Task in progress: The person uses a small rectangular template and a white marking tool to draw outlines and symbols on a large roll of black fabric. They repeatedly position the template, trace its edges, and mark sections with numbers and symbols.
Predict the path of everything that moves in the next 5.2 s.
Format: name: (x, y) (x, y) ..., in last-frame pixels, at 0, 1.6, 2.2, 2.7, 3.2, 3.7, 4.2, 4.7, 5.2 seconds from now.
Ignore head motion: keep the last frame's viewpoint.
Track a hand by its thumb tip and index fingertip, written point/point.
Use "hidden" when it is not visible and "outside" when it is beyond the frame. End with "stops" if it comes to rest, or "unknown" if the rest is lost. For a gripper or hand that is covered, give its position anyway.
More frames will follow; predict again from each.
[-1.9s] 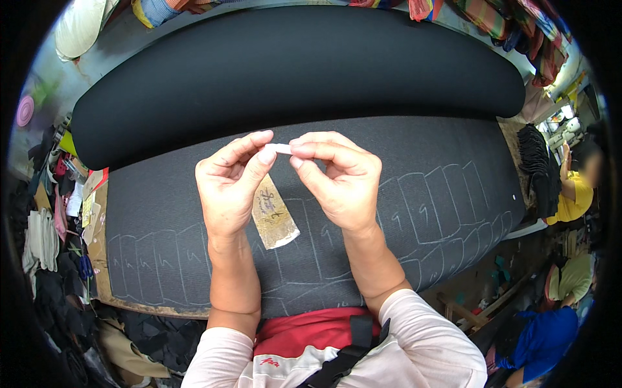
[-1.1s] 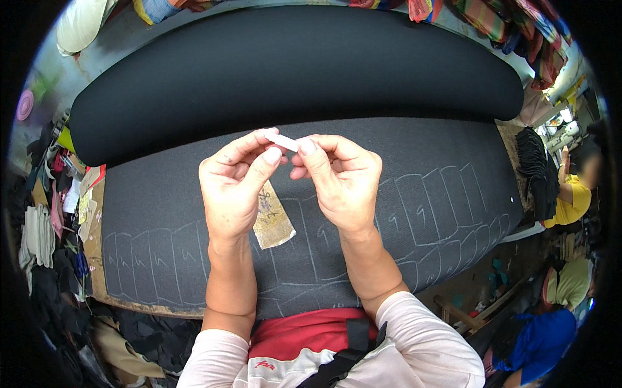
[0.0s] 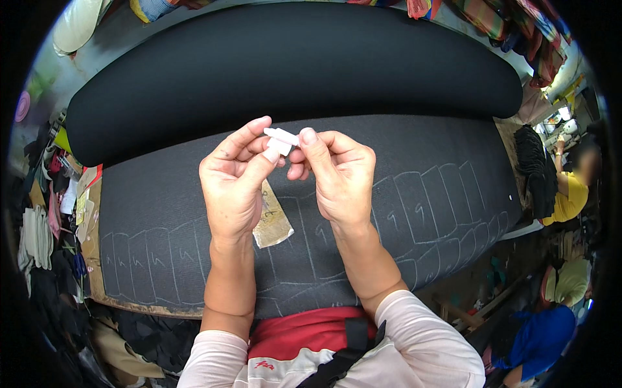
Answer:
white marking chalk: (284, 136) (277, 145) (278, 147) (271, 145) (274, 154) (288, 159) (269, 122) (276, 123) (287, 123)
strip of white tape: (279, 146) (268, 144) (267, 146) (266, 138) (266, 133) (267, 129) (267, 124) (283, 120) (291, 122)
left hand: (275, 153)/(268, 121) (270, 140)/(267, 135) (273, 150)/(271, 134) (269, 143)/(268, 128) (272, 151)/(273, 146) (282, 157)/(283, 149) (259, 129)/(257, 119) (262, 128)/(273, 124) (263, 132)/(282, 126)
right hand: (308, 131)/(295, 147) (282, 147)/(278, 132) (279, 150)/(280, 138) (277, 150)/(277, 141) (280, 152)/(278, 150) (293, 142)/(287, 155) (279, 143)/(273, 158) (275, 140)/(278, 130) (283, 133)/(283, 129)

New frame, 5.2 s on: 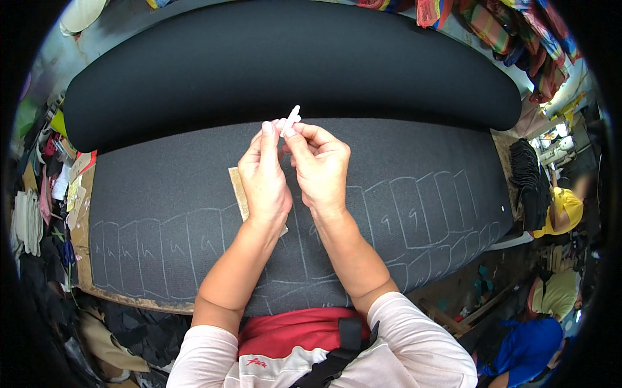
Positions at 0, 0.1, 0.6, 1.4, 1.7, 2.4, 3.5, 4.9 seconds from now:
white marking chalk: (291, 120) (296, 118) (276, 125) (283, 128) (281, 139) (287, 135) (281, 139) (278, 133)
strip of white tape: (294, 119) (300, 118) (284, 133) (273, 132) (272, 134) (281, 140) (272, 134) hidden
left hand: (266, 127)/(284, 123) (274, 131)/(290, 122) (270, 127)/(283, 137) (269, 130)/(276, 125) (268, 134)/(274, 124) (281, 141)/(285, 130) (268, 136)/(274, 125) (267, 123)/(269, 126)
right hand: (286, 130)/(286, 126) (294, 128)/(291, 124) (284, 142)/(290, 135) (293, 131)/(284, 126) (291, 137)/(282, 135) (301, 133)/(293, 124) (286, 142)/(286, 122) (283, 139)/(287, 130)

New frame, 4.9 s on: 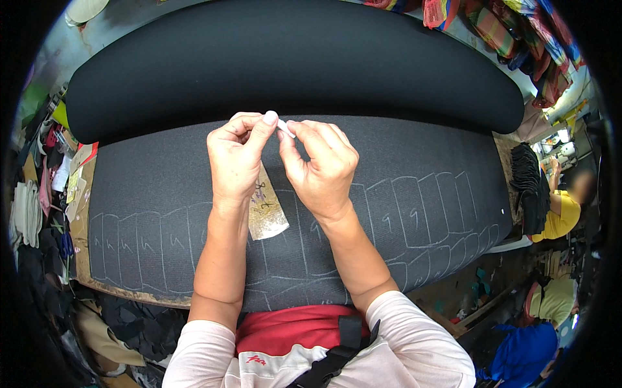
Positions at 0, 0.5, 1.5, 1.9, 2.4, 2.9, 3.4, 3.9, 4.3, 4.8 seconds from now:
white marking chalk: (284, 127) (282, 121) (287, 126) (285, 137) (288, 134) (287, 131) (297, 135) (300, 142) (303, 144) (307, 141)
left hand: (272, 117)/(275, 120) (272, 119)/(275, 120) (269, 126)/(282, 116) (278, 127)/(284, 111) (272, 124)/(270, 103) (275, 128)/(266, 98) (273, 125)/(266, 98) (263, 125)/(256, 98) (259, 127)/(254, 100) (255, 124)/(253, 103)
right hand: (288, 134)/(292, 125) (287, 131)/(285, 130) (302, 122)/(292, 139) (293, 123)/(280, 146) (295, 124)/(280, 142) (282, 141)/(287, 116) (300, 127)/(285, 117) (307, 122)/(298, 110) (305, 125)/(299, 115) (313, 119)/(309, 111)

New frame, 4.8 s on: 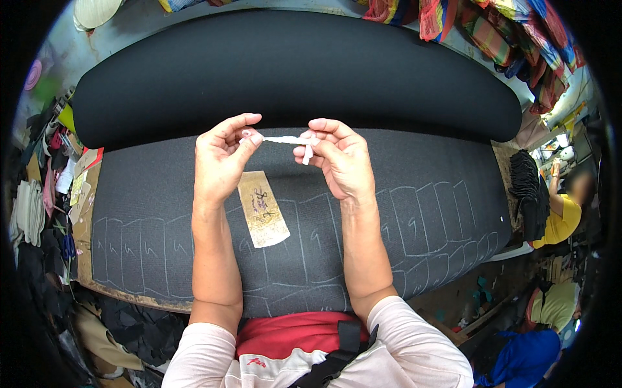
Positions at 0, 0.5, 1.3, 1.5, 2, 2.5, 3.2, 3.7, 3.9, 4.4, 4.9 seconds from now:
white marking chalk: (308, 152) (307, 151) (305, 148) (307, 150) (311, 149) (297, 135) (298, 139) (293, 139) (299, 137) (294, 144) (285, 137)
strip of white tape: (279, 140) (270, 150) (273, 150) (272, 150) (295, 141) (289, 131) (286, 130) (260, 150) (283, 131) (284, 133) (256, 147)
left hand: (258, 136)/(257, 115) (296, 141)/(295, 137) (293, 140)/(291, 141) (295, 140)/(290, 141) (291, 142)/(288, 143) (287, 133)/(292, 130) (283, 128)/(289, 127) (281, 133)/(284, 136) (274, 130)/(275, 138) (279, 130)/(289, 126) (282, 133)/(287, 127)
right hand: (314, 132)/(310, 124) (293, 139)/(290, 126) (303, 134)/(295, 131) (308, 131)/(295, 130) (316, 126)/(301, 130) (305, 130)/(292, 123) (309, 130)/(299, 124) (292, 137)/(287, 125) (310, 131)/(292, 121) (306, 132)/(286, 117) (282, 147)/(294, 122)

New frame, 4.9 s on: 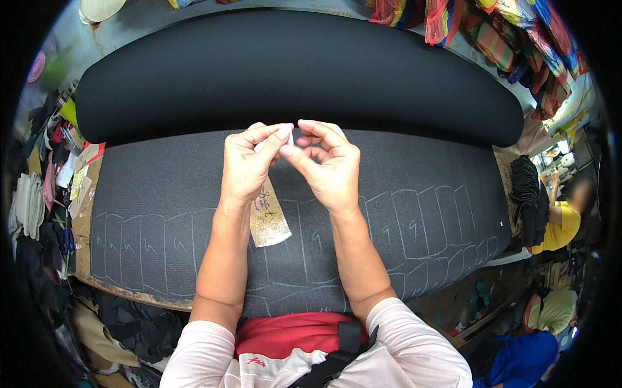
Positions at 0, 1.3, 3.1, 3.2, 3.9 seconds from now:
white marking chalk: (290, 137) (313, 147) (274, 189) (275, 189) (286, 189)
strip of white tape: (260, 146) (291, 137) (243, 179) (244, 179) (249, 180)
left hand: (287, 132)/(292, 127) (291, 135)/(291, 132) (232, 177)/(233, 177) stops
right hand: (286, 147)/(299, 122) (324, 127)/(309, 121) (269, 174)/(268, 170) (270, 174)/(269, 171) (281, 172)/(279, 172)

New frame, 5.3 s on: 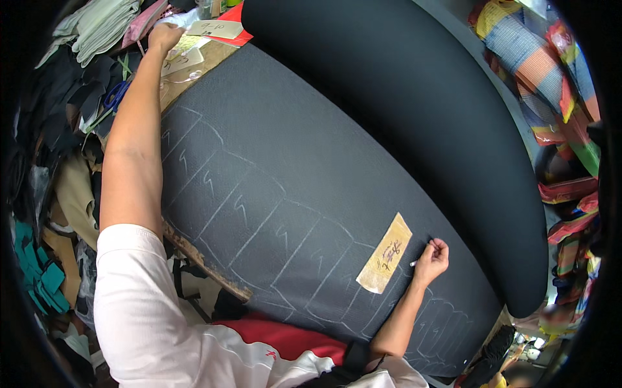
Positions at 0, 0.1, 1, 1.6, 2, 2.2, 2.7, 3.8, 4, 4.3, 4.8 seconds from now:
white marking chalk: (415, 263) (415, 263) (419, 294) (431, 314) (431, 314) (431, 314) (431, 314) (431, 314) (415, 308) (418, 326) (473, 350)
brown cardboard template: (386, 254) (386, 254) (386, 254) (386, 254) (386, 254) (386, 254) (386, 254) (386, 254) (380, 239) (404, 276) (476, 308)
roll of black fabric: (400, 267) (400, 267) (400, 267) (400, 267) (400, 267) (406, 267) (413, 273) (437, 285) stops
left hand: (183, 29)/(177, 32) (191, 24)/(171, 23) (340, 227)/(342, 185) (389, 230)/(386, 186) (336, 127)/(295, 90) (315, 146)/(287, 108) (299, 132)/(270, 96) (326, 144)/(298, 111) (356, 234)/(342, 192) (385, 250)/(381, 240) (473, 310)/(473, 302)
right hand: (432, 244)/(433, 240) (432, 244)/(434, 239) (409, 263)/(422, 254) (440, 304)/(444, 304) (448, 310)/(463, 310) (443, 304)/(460, 304) (443, 310)/(460, 307) (465, 255)/(463, 245) (374, 269)/(385, 259) (378, 284)/(382, 280) (466, 344)/(467, 341)

